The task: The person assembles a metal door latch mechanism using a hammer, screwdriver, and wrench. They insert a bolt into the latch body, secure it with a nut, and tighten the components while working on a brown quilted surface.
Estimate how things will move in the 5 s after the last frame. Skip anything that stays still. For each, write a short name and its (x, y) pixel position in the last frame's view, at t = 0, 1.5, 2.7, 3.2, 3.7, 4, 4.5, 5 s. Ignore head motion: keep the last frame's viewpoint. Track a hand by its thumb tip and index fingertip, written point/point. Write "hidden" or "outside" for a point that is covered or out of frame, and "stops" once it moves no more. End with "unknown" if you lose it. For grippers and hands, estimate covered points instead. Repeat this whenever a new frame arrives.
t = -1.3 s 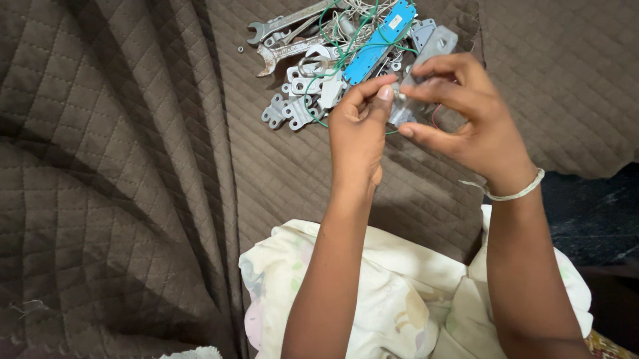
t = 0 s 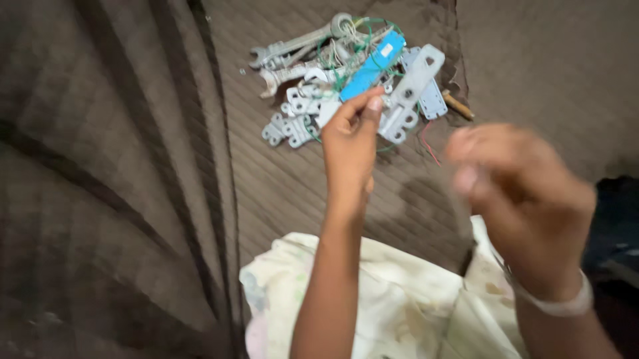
grey metal latch bracket with bolt and nut: (410, 94) (445, 113) (436, 112) stops
left hand: (380, 108)/(383, 98) (420, 116)/(419, 106) (415, 112)/(415, 103) stops
right hand: (409, 176)/(413, 157) (426, 133)/(438, 119) (429, 128)/(436, 121) (421, 135)/(437, 112) (422, 125)/(434, 118) (423, 137)/(433, 117) (422, 128)/(439, 111) (429, 123)/(438, 117)

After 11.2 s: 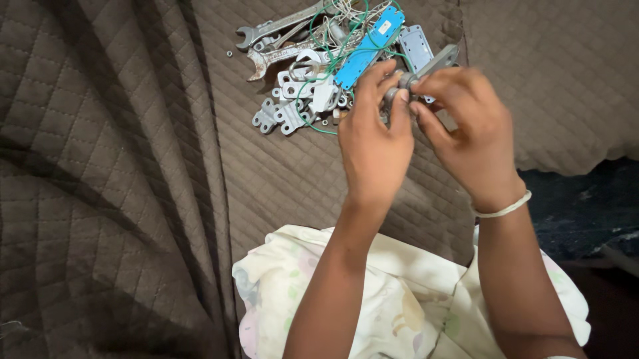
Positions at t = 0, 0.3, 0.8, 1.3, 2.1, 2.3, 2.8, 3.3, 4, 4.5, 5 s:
grey metal latch bracket with bolt and nut: (419, 77) (428, 74) (435, 77) (435, 76) (437, 66) (436, 72) (441, 80) (430, 62) (445, 72) (441, 74) (438, 74)
left hand: (402, 92)/(389, 61) (412, 91)/(400, 55) (418, 90)/(416, 60) (419, 91)/(415, 58) (419, 91)/(422, 61) (421, 92)/(418, 64) (447, 106)/(426, 59) (423, 92)/(417, 61) (433, 97)/(425, 67) stops
right hand: (415, 104)/(424, 91) (426, 92)/(436, 86) (438, 94)/(445, 81) (426, 89)/(444, 80) (430, 86)/(439, 82) (432, 90)/(448, 83) (456, 76)/(449, 93) (440, 91)/(443, 83) (454, 83)/(459, 77) (435, 87)/(458, 78) (433, 87)/(449, 83)

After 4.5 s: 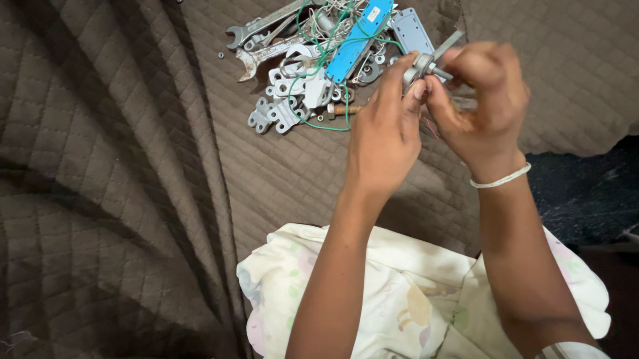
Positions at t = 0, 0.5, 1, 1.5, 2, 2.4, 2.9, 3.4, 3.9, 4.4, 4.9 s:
grey metal latch bracket with bolt and nut: (431, 60) (429, 61) (435, 59) (419, 72) (444, 57) (442, 58) (446, 60) (442, 65) (444, 68) (449, 64) (399, 73)
left hand: (419, 85)/(412, 52) (420, 85)/(414, 53) (418, 91)/(420, 56) (419, 84)/(411, 62) (431, 88)/(426, 62) (430, 86)/(428, 57) (429, 94)/(430, 56) (430, 94)/(427, 56) (425, 107)/(432, 60) (417, 105)/(430, 54) (380, 81)/(387, 82)
right hand: (426, 74)/(448, 64) (426, 74)/(442, 69) (456, 55)/(459, 56) (427, 81)/(437, 74) (445, 75)/(490, 46) (446, 71)/(458, 66) (448, 73)/(473, 65) (440, 78)/(459, 79) (447, 79)/(459, 85) (476, 70)/(451, 92) (462, 90)/(480, 75)

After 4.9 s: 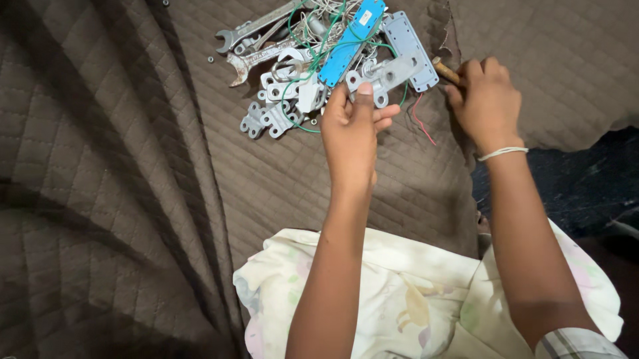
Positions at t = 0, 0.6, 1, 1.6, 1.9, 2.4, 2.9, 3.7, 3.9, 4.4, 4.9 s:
grey metal latch bracket with bolt and nut: (384, 76) (389, 68) (407, 78) (413, 73) (406, 75) (400, 73) (397, 74) (394, 35) (392, 47) (378, 53) (389, 63)
large rusty hex bolt: (447, 72) (626, 76) (466, 63) (439, 61) (555, 94) (426, 65) (565, 83) (562, 28) (570, 13) (526, 35) (502, 53)
left hand: (366, 84)/(373, 85) (381, 86)/(386, 82) (392, 85)/(397, 80) (385, 84)/(395, 85) (384, 82)/(394, 81) (378, 82)/(389, 81) (372, 84)/(383, 87) (366, 88)/(370, 40) (360, 100)/(367, 48) (351, 73)/(354, 54) (361, 68)/(363, 44)
right hand: (447, 91)/(463, 76) (528, 67)/(545, 61) (458, 95)/(469, 76) (458, 101)/(465, 94) (508, 106)/(511, 83) (439, 92)/(455, 81) (475, 101)/(482, 81) (519, 72)/(512, 71) (551, 40)/(528, 59) (518, 51)/(519, 53) (507, 64)/(516, 48)

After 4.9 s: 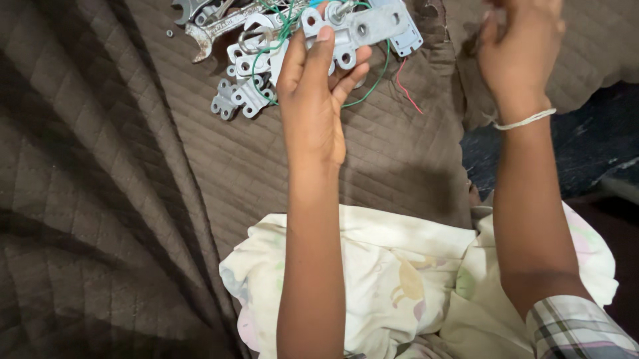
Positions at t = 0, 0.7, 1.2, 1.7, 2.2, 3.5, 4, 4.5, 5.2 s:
grey metal latch bracket with bolt and nut: (354, 28) (351, 38) (357, 46) (369, 46) (374, 26) (192, 54) (210, 54) (215, 53) (201, 53)
large rusty hex bolt: (482, 9) (448, 40) hidden hidden hidden (399, 67) stops
silver U-bolt: hidden hidden hidden hidden hidden hidden (300, 119) (277, 129) (277, 129)
silver U-bolt: hidden hidden hidden hidden hidden (306, 94) (306, 94) (308, 89) (319, 107)
left hand: (323, 36)/(324, 8) (330, 43)/(331, 19) (357, 52)/(357, 35) (376, 53)/(363, 33) (379, 61)/(369, 19) (195, 69)/(176, 44) (204, 70)/(195, 44) (206, 71)/(197, 45) (196, 70)/(187, 46)
right hand: (487, 21)/(495, 2) (485, 4)/(484, 2) (387, 65)/(386, 39) (389, 44)/(394, 38) (393, 29)/(394, 25) (296, 136)/(291, 126) (329, 114)/(321, 112) (313, 127)/(305, 98) (311, 114)/(324, 103)

